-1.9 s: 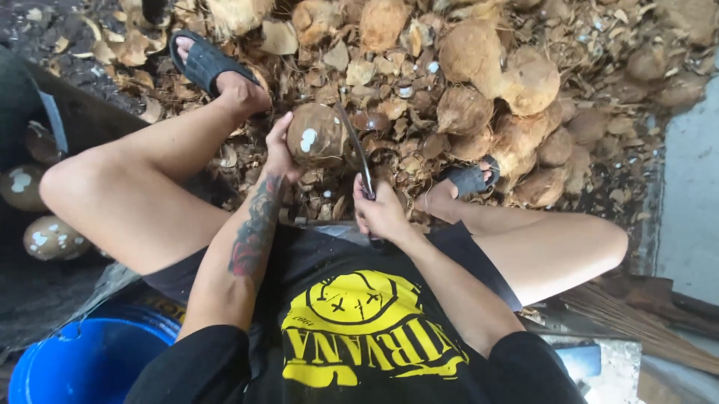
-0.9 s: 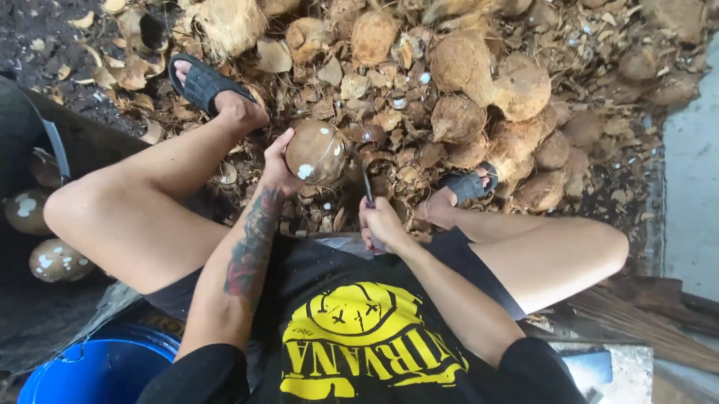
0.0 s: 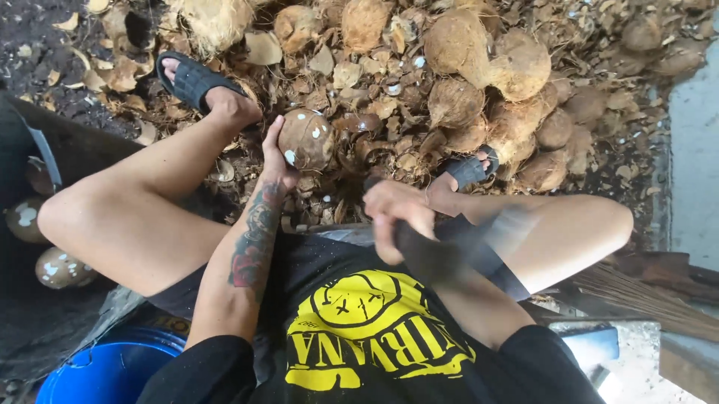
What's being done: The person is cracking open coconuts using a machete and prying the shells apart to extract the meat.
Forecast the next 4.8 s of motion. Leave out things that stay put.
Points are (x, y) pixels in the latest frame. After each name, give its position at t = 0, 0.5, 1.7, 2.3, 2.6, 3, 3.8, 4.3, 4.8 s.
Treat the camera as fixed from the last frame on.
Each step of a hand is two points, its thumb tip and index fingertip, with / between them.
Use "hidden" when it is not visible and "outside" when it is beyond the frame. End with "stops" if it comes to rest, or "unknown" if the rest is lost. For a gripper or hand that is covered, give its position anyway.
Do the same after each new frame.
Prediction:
curved machete: (449, 249) (469, 197) (378, 152) (356, 181) (357, 177) (438, 234) (446, 126) (375, 180) (358, 178)
brown peeled coconut: (307, 139) (309, 149) (297, 129) (321, 143) (281, 116) (300, 141) (300, 136) (308, 136) (307, 138)
left hand: (284, 111)/(304, 120) (288, 128)/(308, 128) (263, 110)/(293, 103) (294, 120)/(318, 115) (266, 91)/(303, 86) (277, 118)/(296, 112) (270, 117)/(295, 114) (278, 126)/(298, 112) (282, 122)/(301, 98)
right hand: (365, 207)/(368, 194) (377, 214)/(384, 224) (367, 223)/(371, 231) (361, 215)/(366, 216) (374, 231)/(376, 226) (361, 207)/(361, 205) (408, 195)/(409, 200) (370, 210)/(370, 207) (352, 202)/(358, 217)

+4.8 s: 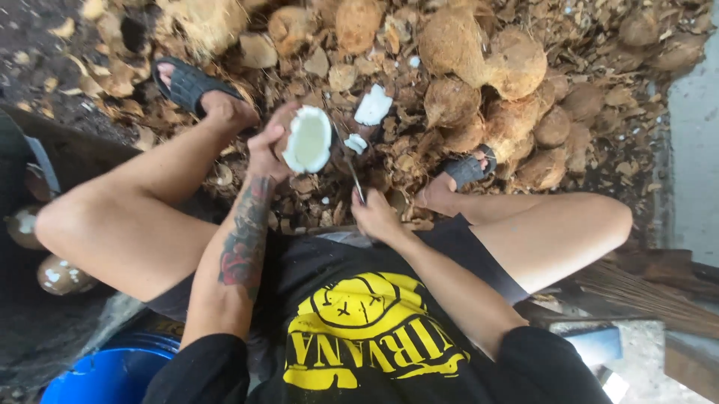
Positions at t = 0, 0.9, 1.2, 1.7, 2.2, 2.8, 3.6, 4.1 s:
curved machete: (354, 177) (385, 165) (356, 184) (338, 162) (367, 187) (376, 178) (474, 197) (419, 170)
left hand: (275, 122)/(294, 97) (264, 105)/(293, 103) (268, 110)/(296, 107) (267, 115)/(293, 113) (279, 114)/(301, 118) (268, 108)/(298, 108) (268, 117)/(297, 120) (261, 108)/(288, 110)
right hand: (348, 202)/(354, 217) (370, 204)/(367, 201) (352, 209)/(352, 209) (350, 205)/(355, 188) (361, 201)/(359, 200) (363, 210)/(368, 216) (376, 213)/(377, 215) (370, 206)/(370, 221)

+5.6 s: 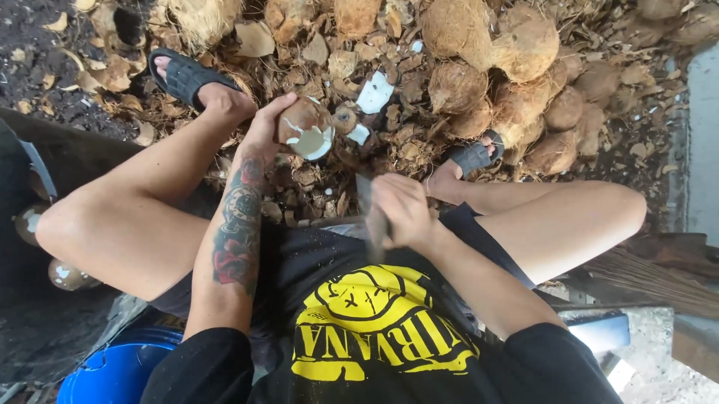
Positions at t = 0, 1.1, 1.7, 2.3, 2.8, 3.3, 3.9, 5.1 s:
curved machete: (371, 219) (400, 74) (385, 92) stops
brown peeled coconut: (304, 128) (291, 116) (290, 102) (294, 116) (297, 116) (283, 115) (278, 110) (274, 123)
large coconut piece: (374, 92) (374, 92) (374, 92) (367, 82) (326, 97) (282, 110) hidden hidden
small coconut piece with shell: (358, 134) (358, 134) (358, 134) (358, 134) (358, 134) (358, 134) (362, 134) (307, 117)
left hand: (295, 92)/(302, 103) (264, 88)/(285, 108) (255, 97)/(284, 94) (266, 101)/(296, 96) (284, 94)/(293, 102) (268, 94)/(284, 98) (283, 93)/(260, 93) (291, 86)/(309, 105)
right hand: (372, 208)/(371, 205) (392, 120)/(410, 103) (391, 130)/(364, 99) (383, 114)/(354, 98) (357, 99)/(350, 76) (343, 107)/(335, 98) (368, 143)/(369, 129) (363, 111)/(361, 115)

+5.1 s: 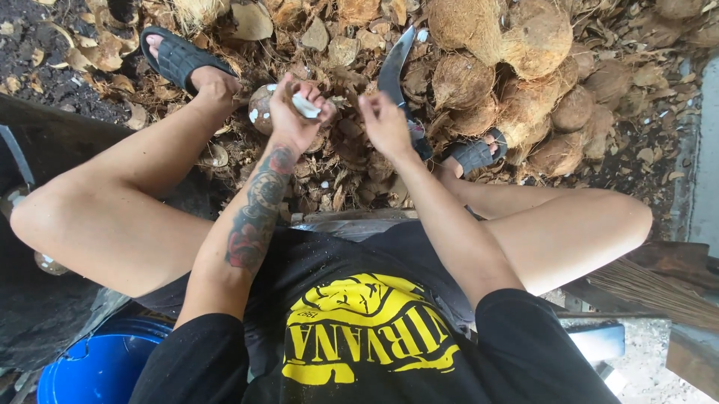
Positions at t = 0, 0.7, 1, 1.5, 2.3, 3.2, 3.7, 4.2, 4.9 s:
curved machete: (392, 88) (387, 78) (323, 122) (312, 137) (305, 135) (363, 83) (379, 79) (345, 101) (297, 116)
small coconut piece with shell: (302, 104) (273, 99) (281, 100) (292, 111) (275, 112) (261, 110) (254, 104) (268, 91) (287, 96)
left hand: (287, 70)/(305, 92) (260, 75)/(268, 88) (245, 61)/(279, 86) (266, 80)/(280, 88) (252, 90)/(274, 99) (246, 84)/(269, 90) (234, 78)/(257, 92) (239, 59)/(269, 71) (291, 66)/(296, 77)
right hand: (362, 100)/(360, 104) (371, 112)/(368, 106) (334, 146)/(327, 141) (336, 155)/(324, 137) (333, 148)/(320, 141) (358, 103)/(349, 101) (369, 93)/(363, 84) (356, 122)/(356, 112) (322, 136)/(316, 128)

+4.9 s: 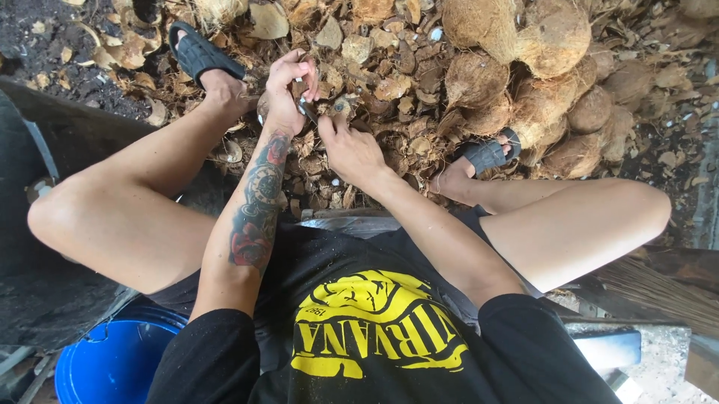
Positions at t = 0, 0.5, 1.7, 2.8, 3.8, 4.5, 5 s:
curved machete: (311, 114) (304, 114) (311, 113) (309, 112) (408, 100) (410, 93) (403, 97)
brown peeled coconut: (276, 109) (276, 109) (276, 109) (276, 109) (276, 109) (275, 102) (261, 102)
small coconut piece with shell: (301, 95) (298, 94) (297, 91) (303, 96) (274, 100) hidden hidden
left hand: (307, 66)/(311, 77) (301, 65)/(300, 79) (291, 56)/(310, 65) (308, 67)/(318, 76) (269, 73)/(278, 86) (284, 101)/(254, 86) (266, 112)/(247, 99)
right hand: (334, 136)/(329, 127) (331, 140)/(323, 135) (337, 138)/(328, 130) (330, 136)/(320, 127) (413, 60)/(424, 47) (408, 75)/(414, 69) (402, 88)/(412, 63)

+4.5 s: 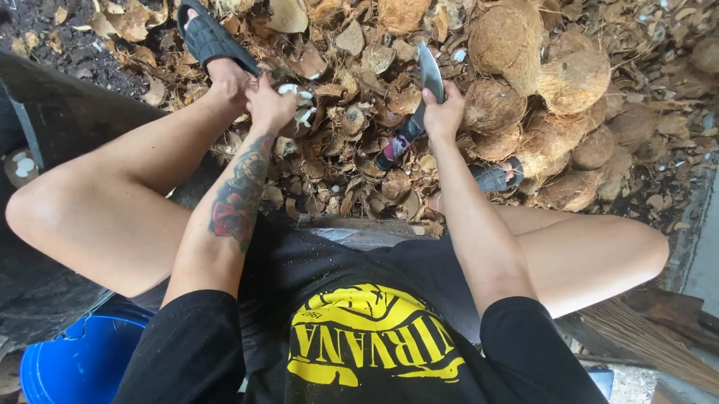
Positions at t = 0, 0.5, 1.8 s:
brown peeled coconut: (294, 110) (279, 104) outside
left hand: (295, 98)/(265, 77) (274, 105)/(255, 89) (44, 165)/(51, 162)
right hand: (426, 88)/(432, 82) (418, 101)/(432, 77) (29, 125)/(45, 132)

